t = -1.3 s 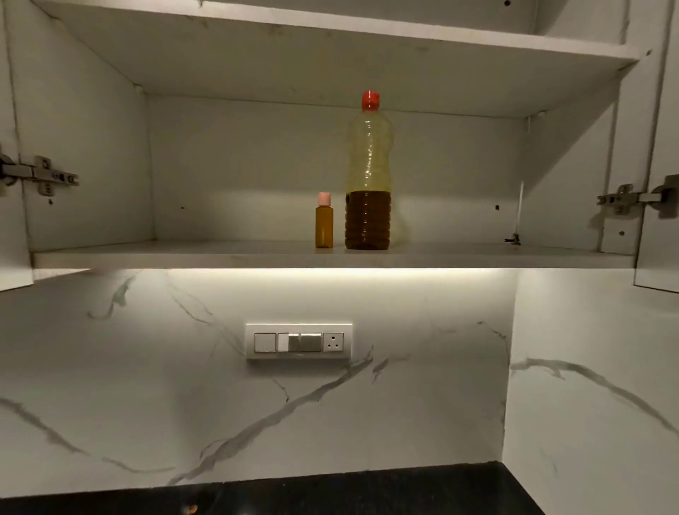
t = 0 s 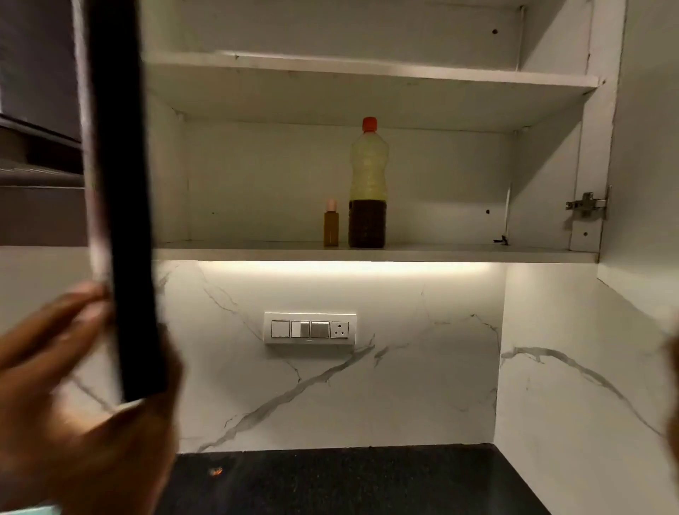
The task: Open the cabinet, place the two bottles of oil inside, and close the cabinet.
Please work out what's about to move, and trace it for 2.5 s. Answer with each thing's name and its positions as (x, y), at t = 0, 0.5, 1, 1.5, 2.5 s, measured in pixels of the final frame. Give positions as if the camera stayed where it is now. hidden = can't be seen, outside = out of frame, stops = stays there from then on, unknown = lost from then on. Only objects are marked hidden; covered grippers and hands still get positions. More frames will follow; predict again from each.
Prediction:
ribbed brown cabinet door: hidden (219, 173) (233, 187) stops
brown cabinet door: hidden (539, 167) (526, 184) (497, 182) (489, 186)

